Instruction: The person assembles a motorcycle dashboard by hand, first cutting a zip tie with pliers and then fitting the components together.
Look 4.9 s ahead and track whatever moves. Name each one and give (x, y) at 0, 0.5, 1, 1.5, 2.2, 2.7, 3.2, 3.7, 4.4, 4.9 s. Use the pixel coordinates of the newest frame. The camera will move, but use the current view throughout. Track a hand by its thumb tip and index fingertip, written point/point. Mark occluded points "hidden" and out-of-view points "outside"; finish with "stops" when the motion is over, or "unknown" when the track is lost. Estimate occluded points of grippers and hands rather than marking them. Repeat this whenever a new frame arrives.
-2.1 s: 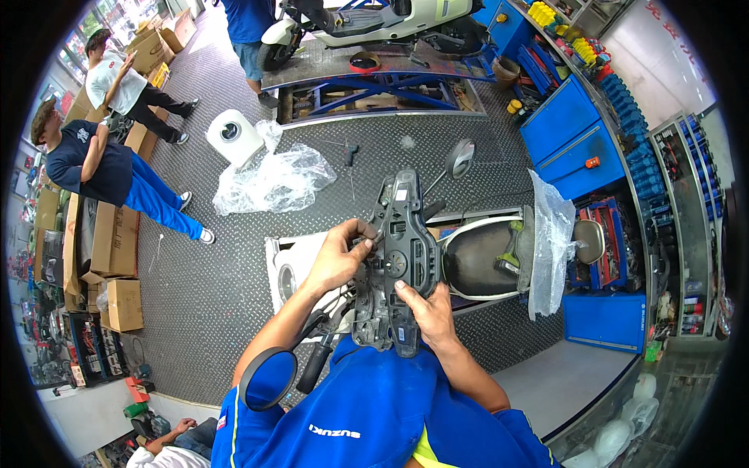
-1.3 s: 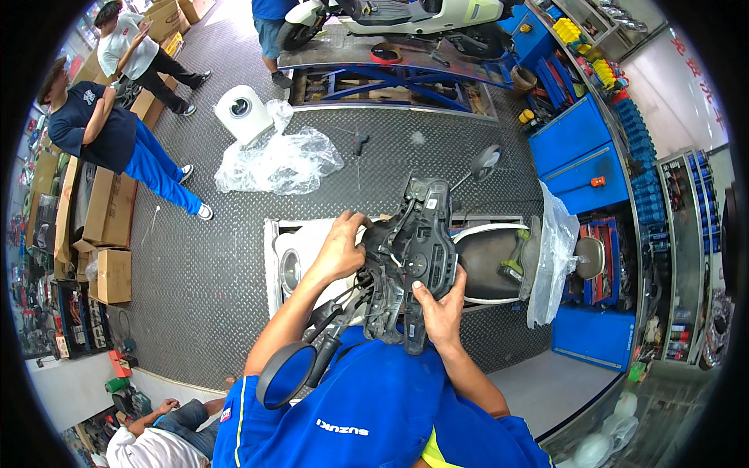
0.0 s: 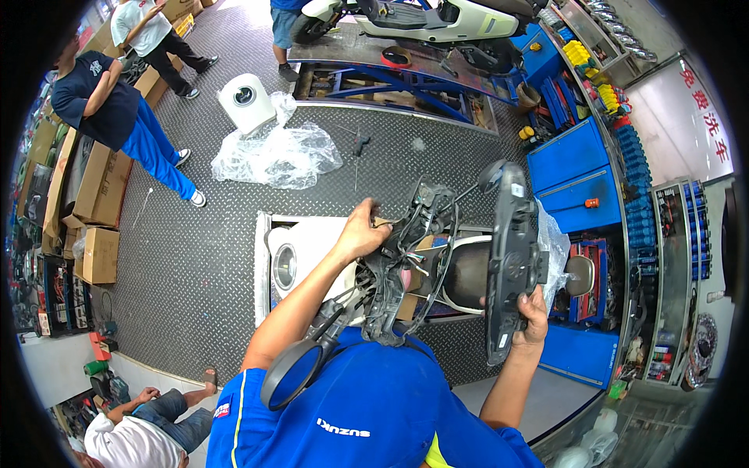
black dashboard instrument unit: (511, 263) (456, 303) (476, 258) (486, 261) (500, 272) (490, 280) (458, 265) (423, 258) (418, 264) (425, 266)
black plastic dashboard housing with wires: (396, 260) (398, 275) (398, 275) (398, 275) (398, 275) (401, 265) (395, 264) (388, 264) (385, 265) (392, 266)
left hand: (388, 228)/(381, 203) (415, 224)/(414, 229) (392, 223)/(403, 227) (414, 259)/(421, 249) (407, 269)/(423, 250) (395, 248)/(393, 238) (379, 232)/(369, 216) (385, 230)/(384, 233) (381, 230)/(381, 235) (388, 234)/(385, 235)
right hand: (522, 296)/(514, 266) (487, 315)/(466, 279) (563, 273)/(525, 239) (532, 264)/(530, 239) (534, 247)/(539, 234) (517, 251)/(524, 234) (469, 231)/(498, 199) (429, 224)/(471, 183) (425, 229)/(464, 193) (431, 236)/(476, 197)

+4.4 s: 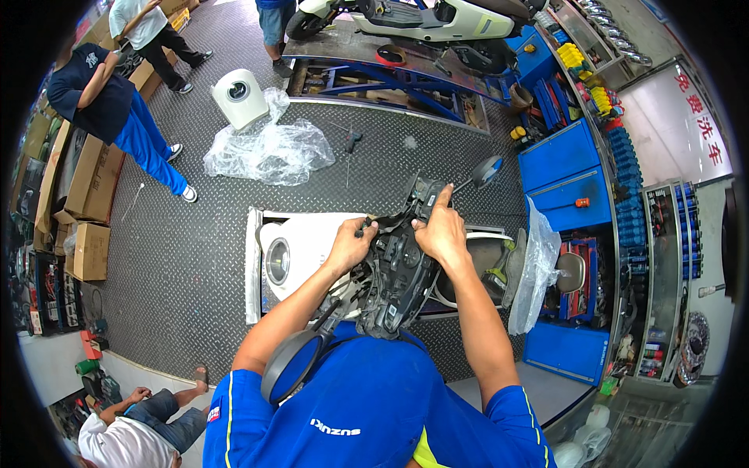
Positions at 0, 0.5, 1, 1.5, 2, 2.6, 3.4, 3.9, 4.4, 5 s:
black dashboard instrument unit: (412, 257) (419, 259) (421, 259) (423, 259) (424, 260) stops
black plastic dashboard housing with wires: (379, 259) (387, 258) (391, 256) (392, 257) (391, 258) (392, 259) (392, 261) (391, 264) (392, 262) (397, 259)
left hand: (375, 223)/(375, 228) (383, 227)/(379, 228) (381, 229)/(379, 228) (383, 230)/(379, 232) (381, 230)/(376, 233) (385, 229)/(382, 230) (383, 232)/(380, 234) (387, 233)/(380, 235) (386, 236)/(382, 233) (385, 247)/(382, 237)
right hand: (419, 223)/(458, 188) (425, 229)/(470, 191) (425, 232)/(465, 188) (428, 236)/(476, 206) (429, 254)/(437, 232) (439, 249)/(440, 234) (433, 249)/(433, 240) (436, 247)/(438, 238) (433, 246)/(434, 240) (445, 218)/(445, 214)

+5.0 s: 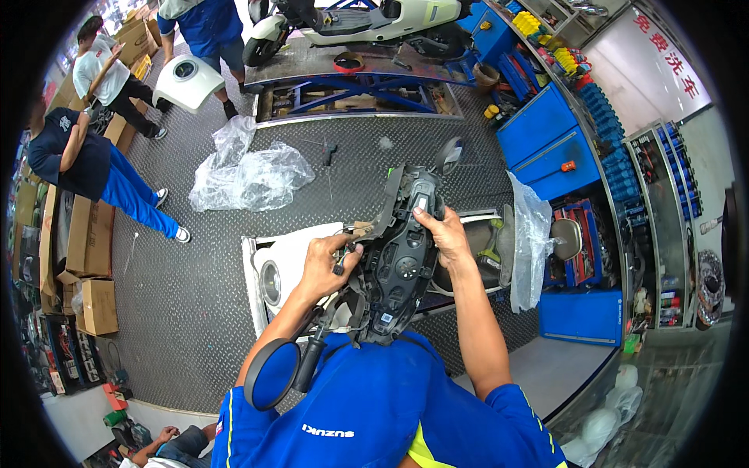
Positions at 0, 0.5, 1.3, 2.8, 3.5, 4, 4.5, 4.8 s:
black dashboard instrument unit: (405, 260) (395, 263) (390, 262) (388, 263) (387, 258) (389, 265) (393, 272) (393, 272)
black plastic dashboard housing with wires: (370, 260) (358, 263) (354, 261) (349, 264) (351, 261) (353, 267) (359, 261) (357, 261)
left hand: (360, 251)/(356, 242) (372, 228)/(362, 195) (369, 210)/(378, 197) (368, 214)/(378, 204) (367, 233)/(375, 200) (365, 245)/(371, 207) (374, 259)/(381, 217) (375, 262)/(377, 213)
right hand: (415, 210)/(416, 207) (395, 212)/(395, 206) (383, 216)/(388, 207) (384, 223)/(390, 213) (388, 211)/(399, 207) (393, 255)/(413, 235) (398, 256)/(419, 244) (398, 256)/(420, 245)

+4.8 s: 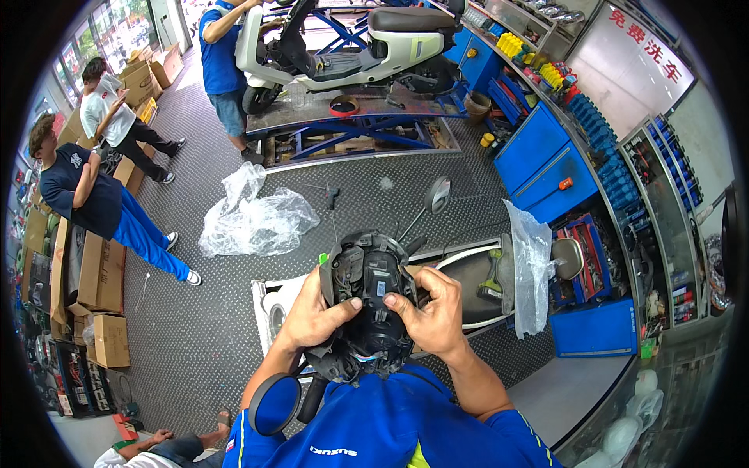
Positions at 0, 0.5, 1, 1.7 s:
black dashboard instrument unit: (380, 312) (400, 319) (396, 317) (394, 310)
black plastic dashboard housing with wires: (346, 304) (362, 309) (359, 307) (357, 301)
left hand: (361, 304)/(363, 260) (377, 332)/(378, 275) (374, 326)/(373, 272) (377, 319)/(372, 269)
right hand: (384, 298)/(405, 286) (392, 297)/(399, 281) (389, 284)/(392, 275) (383, 279)/(386, 272)

